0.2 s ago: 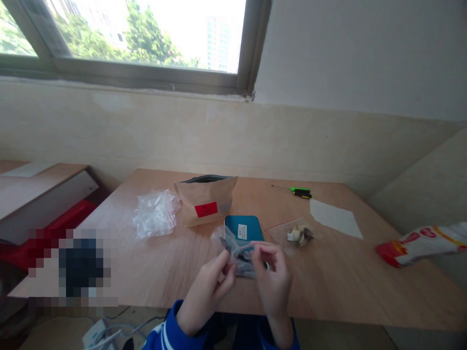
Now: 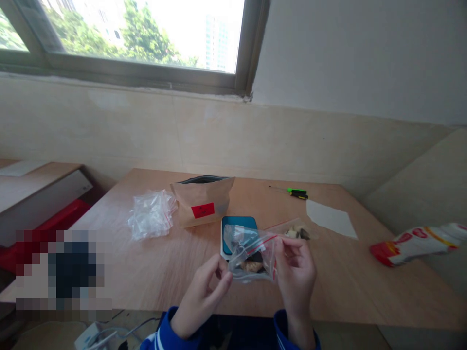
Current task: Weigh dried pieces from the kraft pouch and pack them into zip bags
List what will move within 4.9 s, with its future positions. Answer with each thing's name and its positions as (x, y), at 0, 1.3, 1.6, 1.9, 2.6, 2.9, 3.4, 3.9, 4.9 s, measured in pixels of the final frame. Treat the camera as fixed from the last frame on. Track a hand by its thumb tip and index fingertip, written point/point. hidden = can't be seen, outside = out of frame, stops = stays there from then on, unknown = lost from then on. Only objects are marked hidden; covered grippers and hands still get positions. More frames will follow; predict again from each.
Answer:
clear zip bag with red seal: (252, 255) (224, 256) (211, 250) (202, 247) (191, 246) (191, 246) (192, 246) (191, 246) (198, 242)
brown dried pieces: (252, 265) (225, 254) (231, 243) (240, 209) (203, 170) (203, 177) (210, 168) hidden hidden
black dried piece: (254, 257) hidden (203, 271) (192, 270) (180, 271) (181, 271) (181, 271) (181, 271) (191, 262)
left hand: (229, 271)/(226, 281) (219, 265)/(221, 243) (204, 254)/(207, 239) (189, 251)/(195, 238) (174, 252)/(182, 241) (175, 252)/(184, 240) (175, 251)/(183, 240) (173, 251)/(183, 239) (184, 242)/(190, 230)
right hand: (279, 239)/(281, 243) (219, 263)/(217, 243) (226, 252)/(228, 236) (244, 215)/(242, 201) (206, 178)/(203, 167) (200, 188)/(199, 177) (209, 166)/(208, 168) (210, 177)/(203, 176) (194, 257)/(187, 255)

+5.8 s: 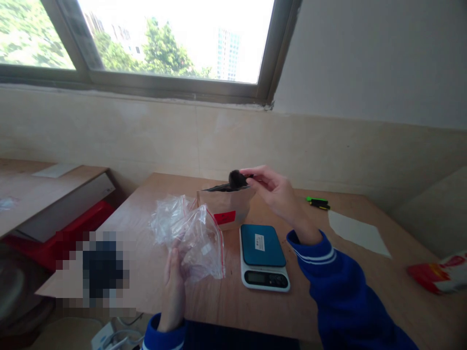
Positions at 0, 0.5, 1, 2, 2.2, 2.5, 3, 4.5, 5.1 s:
clear zip bag with red seal: (192, 237) (176, 230) (177, 219) stops
clear zip bag with red seal: (327, 250) (327, 250) (327, 250) (332, 250) (321, 262) (293, 298) (273, 287) (291, 290) (279, 281)
cream dried piece: hidden hidden hidden hidden (298, 249) (271, 273) (253, 263) (263, 290) (256, 293)
right hand: (248, 181)/(241, 174) (236, 192)/(229, 192) (293, 218)/(287, 208) (326, 260)/(324, 261) (324, 273)/(320, 270) (293, 310)/(283, 308) (282, 304)/(265, 289) (289, 249)/(288, 255) (270, 284)/(250, 248)

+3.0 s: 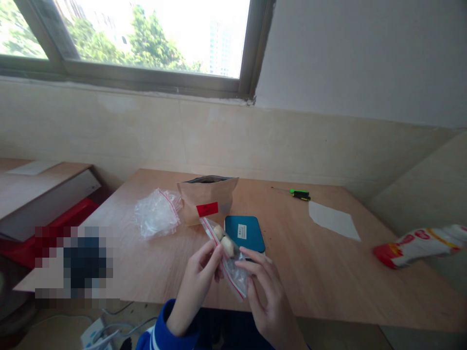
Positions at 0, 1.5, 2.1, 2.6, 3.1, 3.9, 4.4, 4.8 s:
clear zip bag with red seal: (228, 257) (240, 257) (236, 253) (217, 246) (212, 242) (185, 239) stops
small dark dried piece: hidden hidden hidden (222, 243) (222, 242) (207, 174) (218, 176) hidden
cream dried piece: (227, 246) (236, 270) (231, 274) (219, 263) (216, 262) (188, 260) stops
flat dark dried piece: hidden (225, 248) (224, 253) (212, 244) (210, 239) (178, 240) stops
left hand: (226, 248)/(225, 261) (224, 264)/(232, 246) (226, 258)/(227, 246) (211, 244)/(217, 248) (205, 243)/(213, 242) (175, 242)/(186, 235) (177, 242)/(190, 238) (178, 242)/(191, 237)
right hand: (251, 280)/(236, 267) (260, 232)/(261, 239) (243, 264)/(225, 233) (230, 272)/(222, 241) (226, 250)/(224, 248) (211, 172)/(207, 171) (220, 168)/(217, 169) (225, 176)/(217, 174)

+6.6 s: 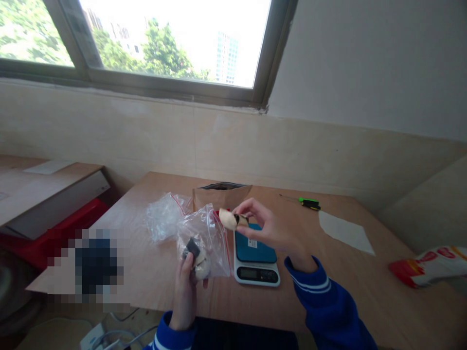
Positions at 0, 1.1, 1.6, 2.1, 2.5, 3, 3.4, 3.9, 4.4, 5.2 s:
clear zip bag with red seal: (203, 245) (204, 245) (205, 245) (206, 248) (207, 247) (216, 248) (221, 250) (219, 247) (218, 246) (203, 246)
cream dried piece with dark edge: (231, 220) (233, 179) (230, 190) (227, 200) hidden hidden hidden hidden hidden hidden
cream dried piece: (201, 267) (199, 267) (199, 267) (200, 271) (202, 271) (211, 271) (215, 272) (221, 260) (229, 228) (220, 187)
flat dark dried piece: (193, 249) (192, 249) (191, 249) (192, 251) (194, 251) (206, 248) (207, 250) (208, 252) (210, 255) (193, 253)
left hand: (193, 251)/(199, 246) (192, 250)/(198, 245) (192, 251)/(197, 245) (192, 254)/(199, 247) (194, 254)/(202, 250) (194, 257)/(214, 271) (203, 253)/(219, 259) (206, 247)/(218, 248) (207, 250)/(215, 242) (189, 252)/(199, 243)
right hand: (236, 228)/(237, 214) (233, 185)/(227, 172) (238, 187)/(228, 188) (227, 189)/(228, 192) (237, 196)/(228, 201) (221, 239)/(228, 237) (220, 275)/(208, 254) (225, 254)/(216, 245) (236, 230)/(235, 225) (225, 192)/(222, 183)

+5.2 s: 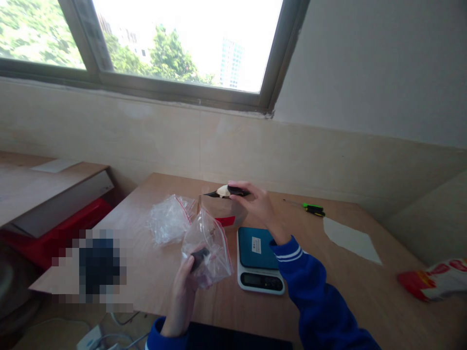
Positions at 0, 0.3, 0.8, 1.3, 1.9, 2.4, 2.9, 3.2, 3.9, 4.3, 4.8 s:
clear zip bag with red seal: (207, 250) (208, 251) (212, 249) (214, 250) (220, 255) (205, 250) (178, 236) (166, 216) (176, 218) stops
flat dark dried piece: (198, 258) (200, 258) (199, 263) (208, 267) (212, 271) (234, 233) hidden hidden hidden hidden hidden
left hand: (194, 256)/(204, 247) (196, 257)/(206, 247) (189, 257)/(201, 247) (198, 249)/(211, 241) (202, 248)/(199, 234) (183, 245)/(180, 235) (154, 242)/(151, 228) (150, 211)/(149, 209) (177, 224)/(173, 216) (171, 215)/(166, 209) (188, 239)/(198, 244)
right hand: (231, 196)/(228, 187) (231, 200)/(228, 206) (229, 236)/(226, 234) (218, 259)/(217, 261) (213, 277)/(207, 272) (240, 229)/(238, 228) (236, 194)/(234, 183) (267, 208)/(261, 199) (331, 279)/(323, 272) (335, 293)/(325, 286) (323, 263)/(312, 255)

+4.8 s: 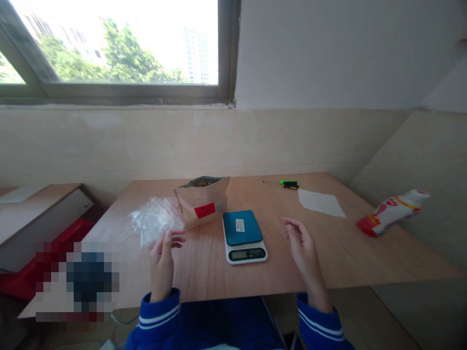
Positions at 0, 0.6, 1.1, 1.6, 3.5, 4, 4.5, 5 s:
kraft pouch with red label: (203, 201) (203, 201) (203, 201) (201, 211) (200, 195) stops
round cream dried piece: hidden hidden hidden hidden (284, 226) (274, 230) (236, 221) (236, 221)
left hand: (169, 231)/(182, 234) (178, 240)/(189, 249) (200, 203)/(197, 187) (206, 221)/(209, 217) (202, 216)/(189, 198) (248, 263)/(257, 260) (220, 259)/(227, 260) (225, 261)/(233, 263)
right hand: (289, 224)/(283, 220) (288, 224)/(282, 225) (248, 214)/(239, 210) (214, 207)/(205, 213) (290, 229)/(291, 231) (277, 233)/(282, 231) (248, 230)/(248, 216) (283, 247)/(278, 245)

